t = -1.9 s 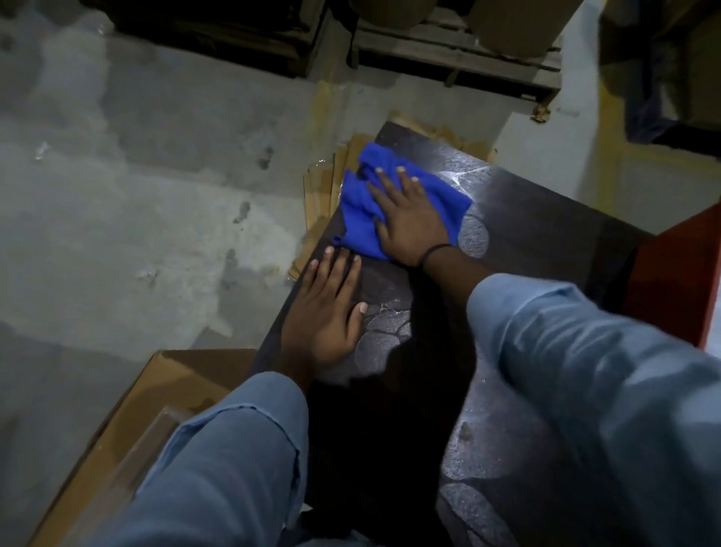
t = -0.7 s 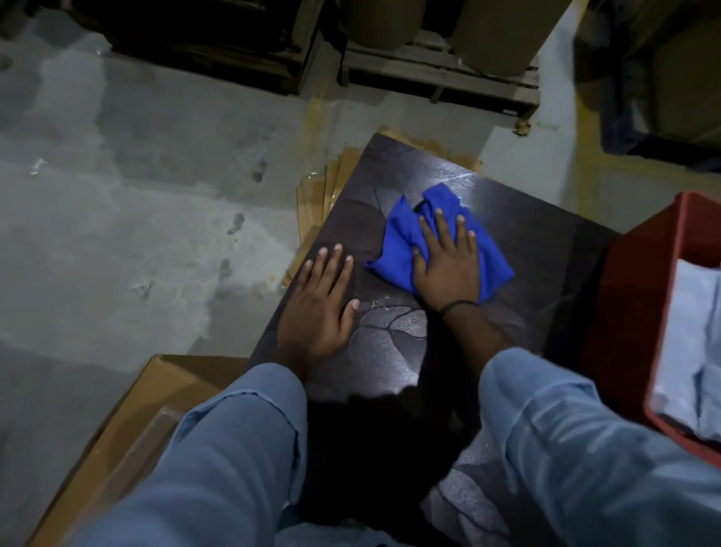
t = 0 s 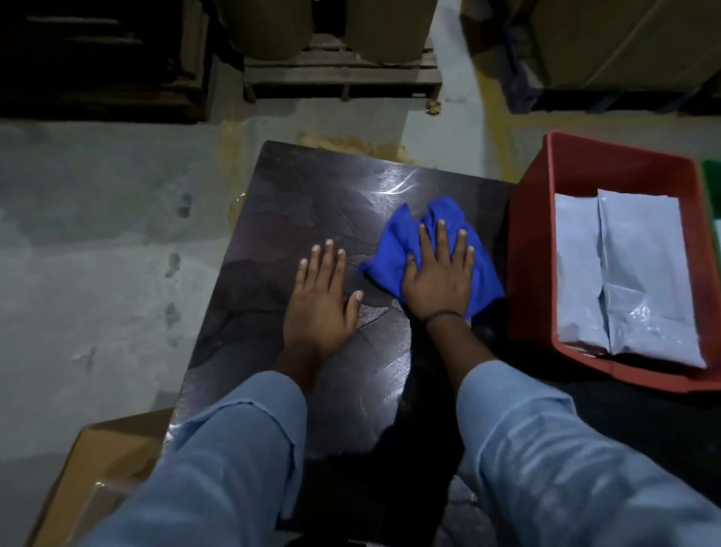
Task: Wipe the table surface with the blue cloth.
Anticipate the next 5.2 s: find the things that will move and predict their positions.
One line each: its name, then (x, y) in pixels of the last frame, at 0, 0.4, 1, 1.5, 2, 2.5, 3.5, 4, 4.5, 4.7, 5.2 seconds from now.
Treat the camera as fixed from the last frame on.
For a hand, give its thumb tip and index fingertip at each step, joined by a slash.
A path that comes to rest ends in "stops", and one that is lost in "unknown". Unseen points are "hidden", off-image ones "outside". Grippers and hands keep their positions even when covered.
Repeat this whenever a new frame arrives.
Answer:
blue cloth: (434, 257) (371, 208) (411, 197) (435, 315) (432, 374) (425, 420) (443, 461) (473, 485) (565, 448) (644, 449) (684, 505)
left hand: (355, 294)/(337, 254) (354, 292)/(337, 254) (353, 291)/(337, 252) (353, 294)/(338, 258) (340, 392)/(324, 344) (339, 392)/(325, 345) (360, 427)/(355, 377) (369, 428)/(357, 378) (493, 458)/(485, 402) (498, 457)/(491, 400) (518, 457)/(502, 403)
right hand: (412, 256)/(425, 230) (357, 217)/(363, 190) (394, 204)/(408, 180) (410, 321)/(421, 289) (403, 374)/(416, 338) (399, 427)/(411, 383) (417, 470)/(424, 423) (458, 487)/(470, 441) (541, 455)/(542, 410) (622, 439)/(643, 414) (650, 497)/(673, 465)

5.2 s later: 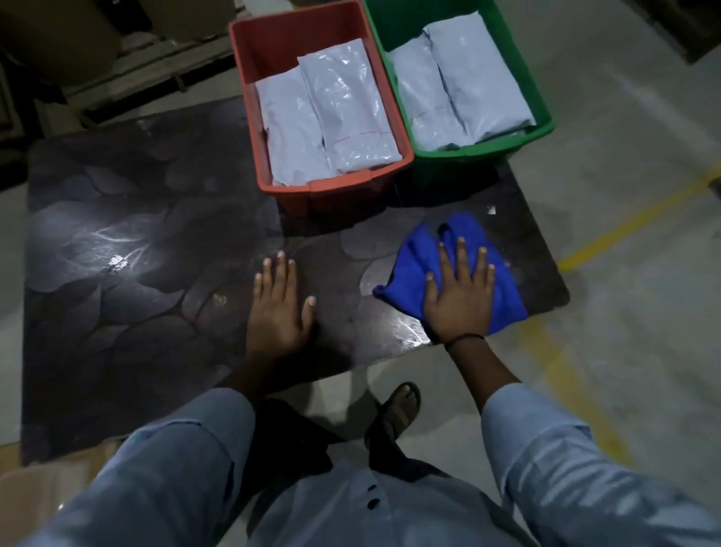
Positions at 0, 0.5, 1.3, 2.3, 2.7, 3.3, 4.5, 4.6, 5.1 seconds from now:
blue cloth: (451, 273) (482, 247) (520, 261) (372, 297) (279, 293) (235, 272) (222, 204) (224, 227) (173, 350)
left hand: (318, 297)/(296, 263) (395, 288)/(374, 252) (397, 284)/(374, 248) (301, 293)/(286, 262) (200, 287)/(192, 258) (160, 244)/(155, 218) (158, 236)/(152, 209) (157, 237)/(153, 210) (94, 271)/(86, 245)
right hand: (425, 279)/(438, 249) (468, 249)/(483, 220) (510, 260)/(518, 231) (348, 301)/(345, 263) (254, 284)/(258, 250) (211, 265)/(219, 232) (199, 199)/(208, 171) (207, 227)/(213, 195) (150, 347)/(157, 308)

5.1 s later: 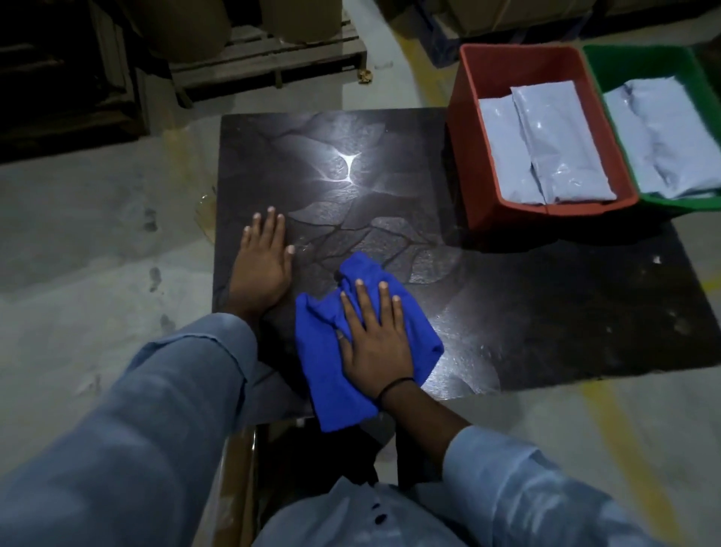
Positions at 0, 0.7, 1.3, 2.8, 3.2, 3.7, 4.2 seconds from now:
blue cloth: (363, 338) (352, 215) (311, 159) (312, 214) (287, 163) (255, 151) (267, 220)
left hand: (288, 249)/(277, 222) (281, 250)/(273, 222) (280, 248)/(270, 219) (253, 269)/(237, 238) (253, 269)/(235, 235) (250, 267)/(234, 237) (253, 287)/(239, 256)
right hand: (342, 332)/(350, 295) (332, 202)/(341, 175) (294, 153)/(300, 130) (292, 207)/(302, 180) (265, 158)/(276, 131) (231, 149)/(235, 125) (243, 224)/(242, 196)

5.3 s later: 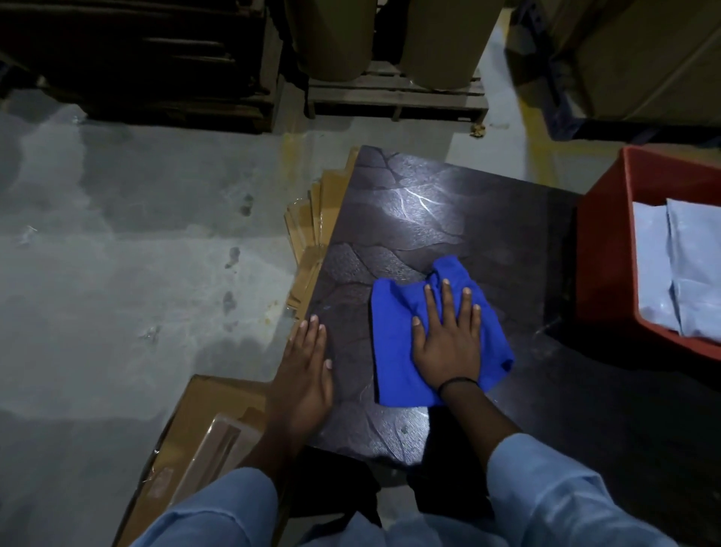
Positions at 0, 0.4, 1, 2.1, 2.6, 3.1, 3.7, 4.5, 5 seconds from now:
blue cloth: (435, 334) (415, 254) (455, 331) (447, 192) (406, 197) (414, 283) (415, 313) (372, 356) (302, 400)
left hand: (325, 361)/(321, 327) (326, 360)/(321, 325) (329, 361)/(324, 328) (373, 289)/(358, 254) (370, 283)/(352, 247) (346, 283)/(322, 256) (349, 339)/(332, 305) (314, 349)/(329, 301) (233, 363)/(238, 316)
right hand: (420, 316)/(434, 286) (397, 246)/(412, 222) (440, 314)/(453, 284) (433, 182)/(448, 163) (389, 190)/(398, 168) (428, 255)/(422, 239) (386, 339)/(402, 296) (358, 379)/(375, 336) (323, 423)/(303, 391)

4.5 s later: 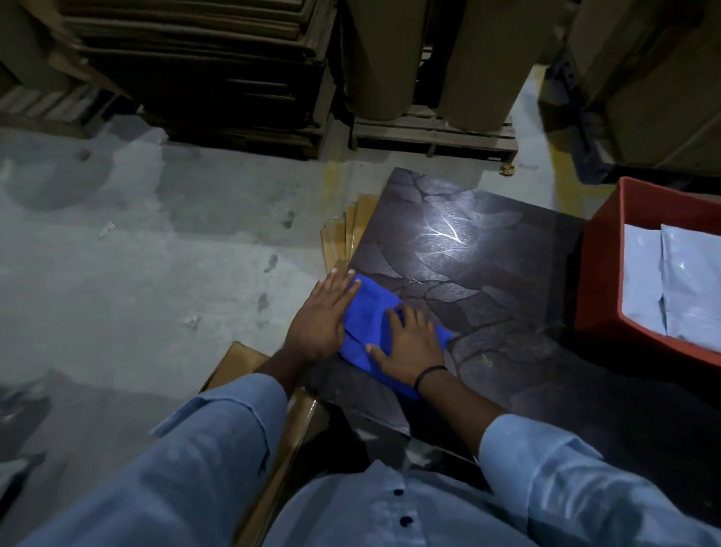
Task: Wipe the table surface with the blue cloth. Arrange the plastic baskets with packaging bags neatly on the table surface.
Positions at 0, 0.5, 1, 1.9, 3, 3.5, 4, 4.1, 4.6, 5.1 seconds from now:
blue cloth: (385, 330) (326, 358) (244, 424) (249, 426) hidden hidden hidden hidden hidden (274, 394)
red plastic basket with packaging bags: (659, 276) (659, 276) (659, 276) (659, 276) (659, 276) (623, 271) (616, 274) (614, 273) (556, 258) (442, 224)
left hand: (339, 316)/(354, 280) (275, 317)/(283, 281) (213, 442)/(203, 418) (217, 444)/(203, 421) (492, 301)/(493, 262) (639, 298)/(633, 256) (630, 282)/(647, 251) (625, 282)/(644, 250) (543, 265)/(557, 228) (404, 234)/(412, 191)
right hand: (372, 346)/(390, 316) (339, 380)/(326, 353) (251, 420)/(231, 418) (271, 429)/(240, 410) (550, 301)/(562, 266) outside outside outside (667, 310)/(659, 281) (508, 255)/(501, 235)

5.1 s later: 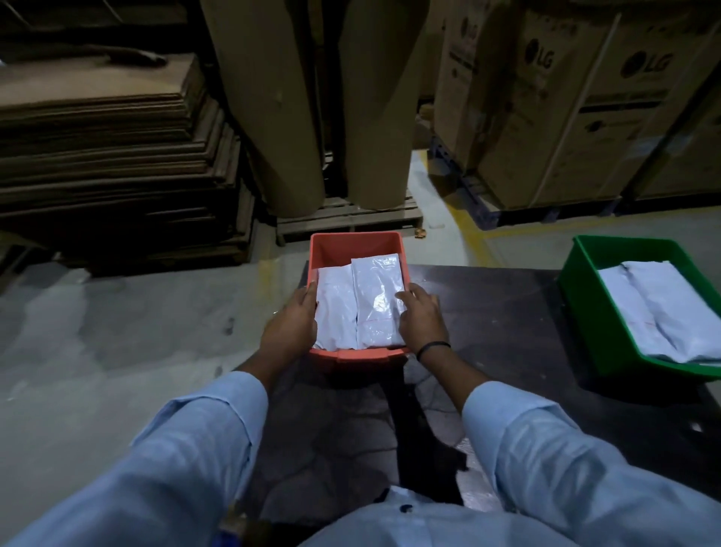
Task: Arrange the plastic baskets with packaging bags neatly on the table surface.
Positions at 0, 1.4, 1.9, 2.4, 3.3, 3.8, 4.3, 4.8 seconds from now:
red plastic basket with packaging bags: (358, 299) (331, 290) (313, 290) stops
green plastic basket with packaging bags: (644, 310) (644, 310) (644, 310) (644, 310) (632, 309) (556, 295) (454, 295) (435, 300)
left hand: (313, 322)/(311, 283) (285, 301)/(282, 269) (407, 272)/(399, 241) (588, 302)/(578, 269) (613, 320)/(621, 284) (524, 304)/(531, 268) (420, 310)/(426, 273) (378, 313)/(374, 284)
right hand: (405, 317)/(395, 301) (376, 305)/(373, 293) (461, 296)/(461, 277) (650, 317)/(651, 300) outside/(712, 313) (635, 326)/(617, 301) (528, 322)/(510, 296) (488, 321)/(479, 303)

